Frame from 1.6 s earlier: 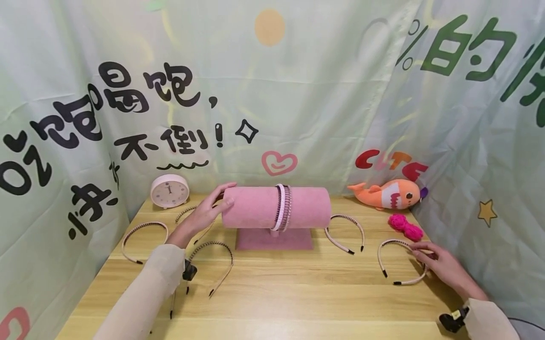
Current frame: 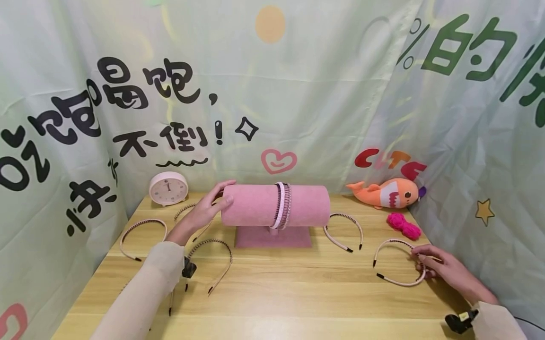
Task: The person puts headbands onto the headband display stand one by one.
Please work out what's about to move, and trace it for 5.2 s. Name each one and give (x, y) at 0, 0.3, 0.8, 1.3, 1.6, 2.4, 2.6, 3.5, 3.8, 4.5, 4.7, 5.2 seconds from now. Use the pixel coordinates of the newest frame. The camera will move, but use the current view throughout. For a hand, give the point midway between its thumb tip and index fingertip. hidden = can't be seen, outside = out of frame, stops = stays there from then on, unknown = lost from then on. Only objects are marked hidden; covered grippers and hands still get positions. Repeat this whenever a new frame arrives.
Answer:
pale pink headband with black teeth: (399, 262) (399, 260) (399, 253) (398, 245) (396, 233) (366, 212) (355, 211) (335, 207) (331, 206) (327, 205) stops
right hand: (420, 256) (423, 253) (428, 245) (425, 236) (423, 226) (391, 203) (378, 201) (345, 195) (338, 193) (334, 192) (333, 195) (329, 199)

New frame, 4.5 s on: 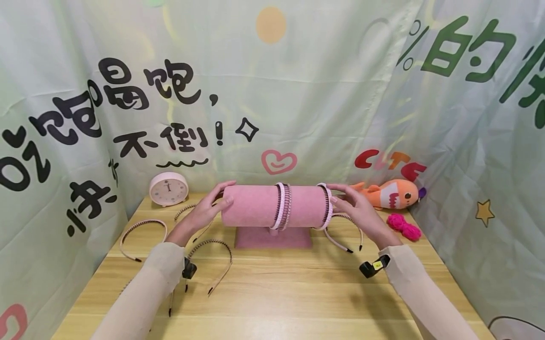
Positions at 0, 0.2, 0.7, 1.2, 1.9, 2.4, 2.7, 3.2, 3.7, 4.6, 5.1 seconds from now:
pale pink headband with black teeth: (327, 206) (326, 206) (324, 206) (319, 206) (304, 206) (297, 206) stops
right hand: (334, 193) (333, 195) (329, 200) (325, 201) (309, 199) (301, 199) (300, 200) (299, 199) (322, 190) (362, 206) (361, 216)

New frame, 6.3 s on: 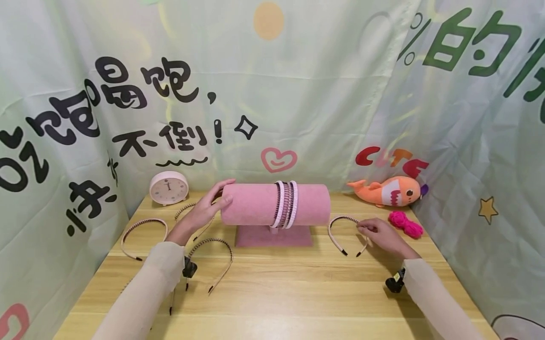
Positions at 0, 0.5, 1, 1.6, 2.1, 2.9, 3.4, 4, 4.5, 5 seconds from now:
pale pink headband with black teeth: (348, 234) (352, 239) (355, 242) (361, 246) (367, 250) (373, 257) (373, 257) (369, 245) (359, 222) (344, 218)
right hand: (363, 228) (363, 229) (372, 232) (380, 234) (386, 241) (392, 245) (395, 242) (389, 230) (373, 208) (355, 199)

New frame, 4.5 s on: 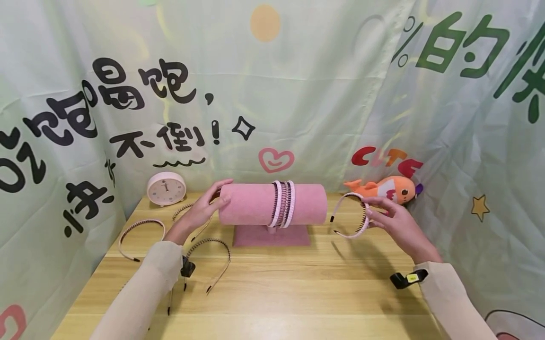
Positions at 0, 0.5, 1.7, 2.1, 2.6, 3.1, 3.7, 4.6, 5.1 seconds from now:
pale pink headband with black teeth: (352, 214) (338, 208) (324, 203) (324, 202) (320, 203) (308, 203) (299, 204) stops
right hand: (369, 207) (351, 198) (329, 189) (328, 191) (325, 195) (314, 193) (303, 193) (314, 186) (318, 191)

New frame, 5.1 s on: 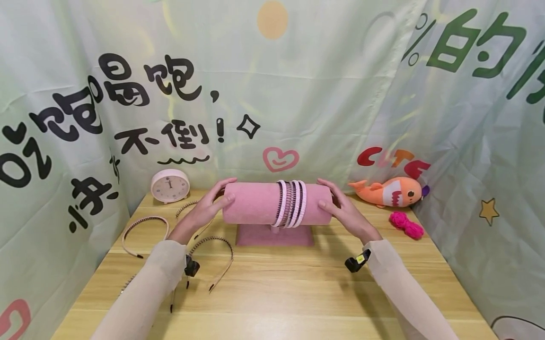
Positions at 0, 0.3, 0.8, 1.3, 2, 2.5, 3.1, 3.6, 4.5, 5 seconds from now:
pink velvet headband display stand: (276, 209) (277, 209) (290, 214) (301, 219) (306, 221) stops
pale pink headband with black teeth: (297, 203) (298, 204) (313, 209) (325, 214) (330, 216) stops
pale pink headband with black teeth: (303, 204) (304, 205) (319, 210) (331, 215) (336, 217) stops
left hand: (238, 187) (239, 187) (253, 192) (264, 196) (267, 198) (247, 207) (219, 232) (214, 241) stops
right hand: (323, 192) (324, 192) (340, 198) (352, 203) (357, 206) stops

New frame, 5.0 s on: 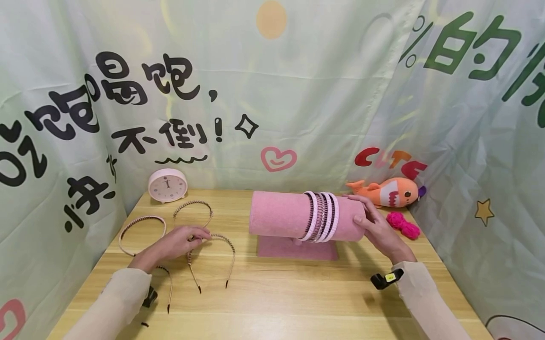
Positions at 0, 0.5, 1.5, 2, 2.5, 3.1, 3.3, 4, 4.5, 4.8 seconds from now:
thin beige and black striped headband: (211, 260) (209, 260) (207, 244) (213, 234) (222, 223) (232, 216) (235, 215) (245, 211) (251, 214) (253, 214)
left hand: (210, 242) (208, 241) (199, 227) (205, 217) (216, 208) (227, 200) (230, 199) (246, 196) (257, 199) (260, 200)

